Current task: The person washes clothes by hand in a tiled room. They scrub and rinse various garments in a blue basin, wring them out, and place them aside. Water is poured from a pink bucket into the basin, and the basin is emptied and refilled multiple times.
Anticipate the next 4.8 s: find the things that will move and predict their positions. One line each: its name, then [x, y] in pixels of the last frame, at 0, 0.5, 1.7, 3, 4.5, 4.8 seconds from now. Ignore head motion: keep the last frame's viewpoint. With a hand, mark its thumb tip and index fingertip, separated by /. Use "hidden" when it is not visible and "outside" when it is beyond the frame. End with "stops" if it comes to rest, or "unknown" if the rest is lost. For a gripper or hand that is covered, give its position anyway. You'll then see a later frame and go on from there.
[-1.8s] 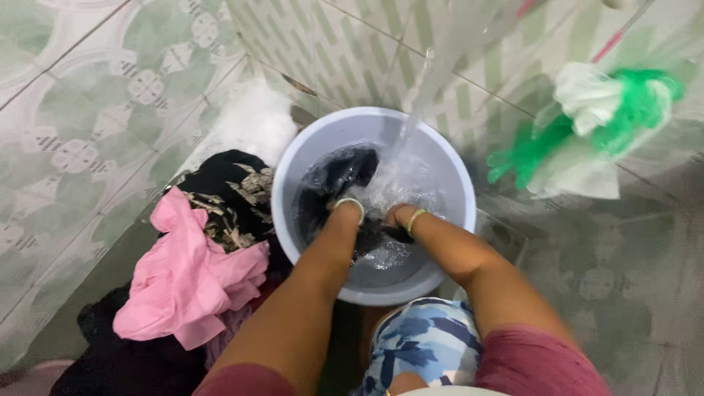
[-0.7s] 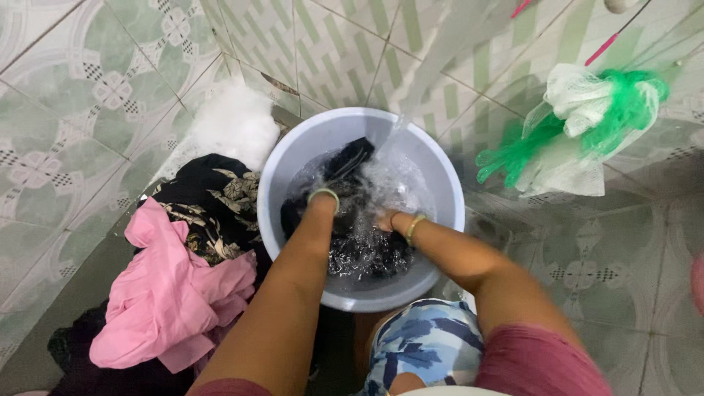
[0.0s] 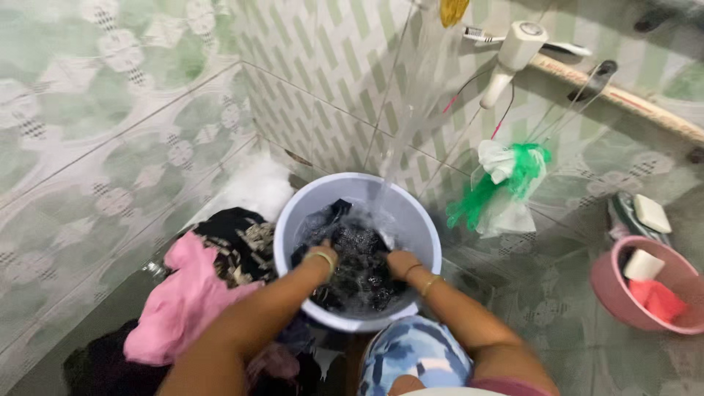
black trousers with white pockets: [352, 262] [372, 193] [345, 277] [347, 302] [345, 295] [341, 279]
left hand: [326, 261]/[325, 249] [300, 154]/[298, 144] [331, 292]/[326, 253] [337, 284]/[335, 267] [347, 298]/[348, 292] [330, 251]/[333, 251]
right hand: [389, 263]/[381, 255] [463, 156]/[464, 150] [355, 276]/[365, 260] [355, 295]/[365, 298] [356, 308]/[354, 288] [374, 260]/[370, 242]

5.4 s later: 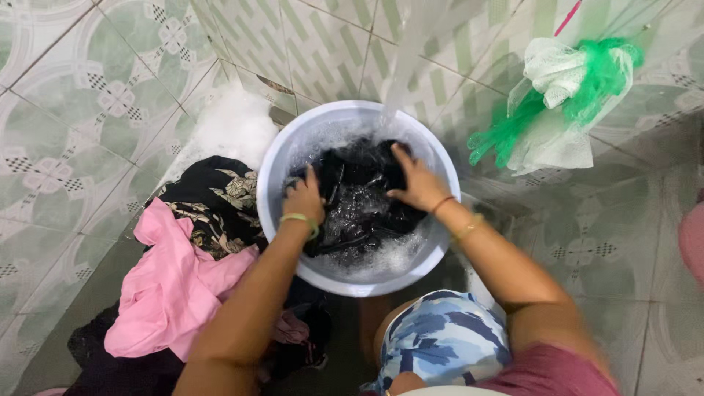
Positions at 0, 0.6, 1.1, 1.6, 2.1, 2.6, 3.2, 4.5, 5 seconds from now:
black trousers with white pockets: [357, 198] [359, 229] [364, 206] [363, 201] [365, 222] [363, 183] [356, 202] [370, 206] [366, 232]
left hand: [325, 199]/[307, 159] [334, 208]/[334, 181] [349, 157]/[343, 130] [341, 187]/[332, 168] [337, 210]/[332, 198] [295, 154]/[296, 149] [320, 213]/[318, 169] [338, 180]/[333, 158] [346, 208]/[337, 184]
right hand: [390, 193]/[397, 145] [362, 217]/[360, 199] [395, 174]/[390, 163] [390, 211]/[393, 180] [387, 206]/[388, 187] [433, 173]/[434, 127] [398, 211]/[389, 165] [418, 201]/[408, 163] [374, 218]/[371, 192]

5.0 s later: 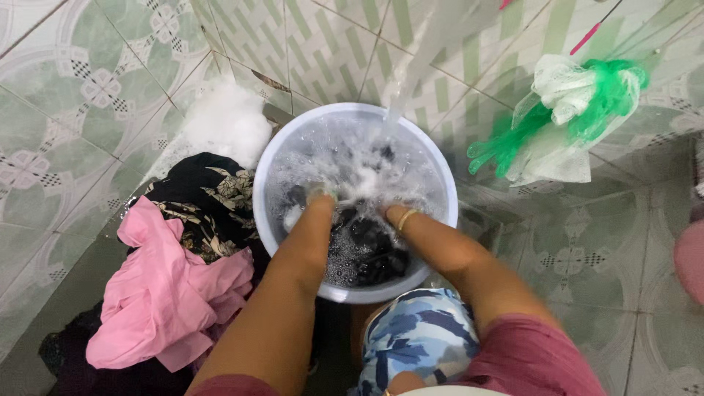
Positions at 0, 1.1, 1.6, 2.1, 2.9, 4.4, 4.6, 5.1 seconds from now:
black trousers with white pockets: [359, 231] [362, 208] [331, 224] [117, 370] outside [348, 168] [348, 173] [350, 226]
left hand: [341, 206]/[332, 181] [309, 157]/[300, 143] [225, 208]/[216, 180] [70, 360]/[44, 316] outside [335, 232]/[335, 187] [340, 243]/[341, 195] [341, 278]/[325, 194]
right hand: [367, 217]/[364, 190] [410, 182]/[409, 171] [434, 206]/[414, 184] outside [198, 184]/[201, 165] [349, 223]/[345, 208] [350, 244]/[344, 229] [361, 242]/[359, 210]

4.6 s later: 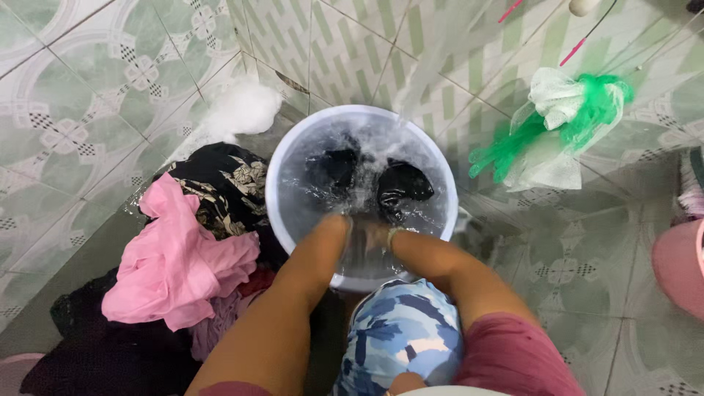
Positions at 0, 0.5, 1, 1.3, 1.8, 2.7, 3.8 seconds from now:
black trousers with white pockets: [368, 185] [371, 227] [396, 190] [368, 205] [362, 244] [335, 212] outside
left hand: [357, 248]/[360, 205] [359, 275]/[349, 198] [349, 200]/[345, 160] [354, 236]/[354, 182] [360, 231]/[358, 193] [300, 211]/[299, 175] outside
right hand: [364, 252]/[360, 237] [379, 242]/[379, 214] [443, 185]/[465, 129] [397, 216]/[399, 176] [376, 221]/[380, 201] [351, 260]/[380, 181] outside

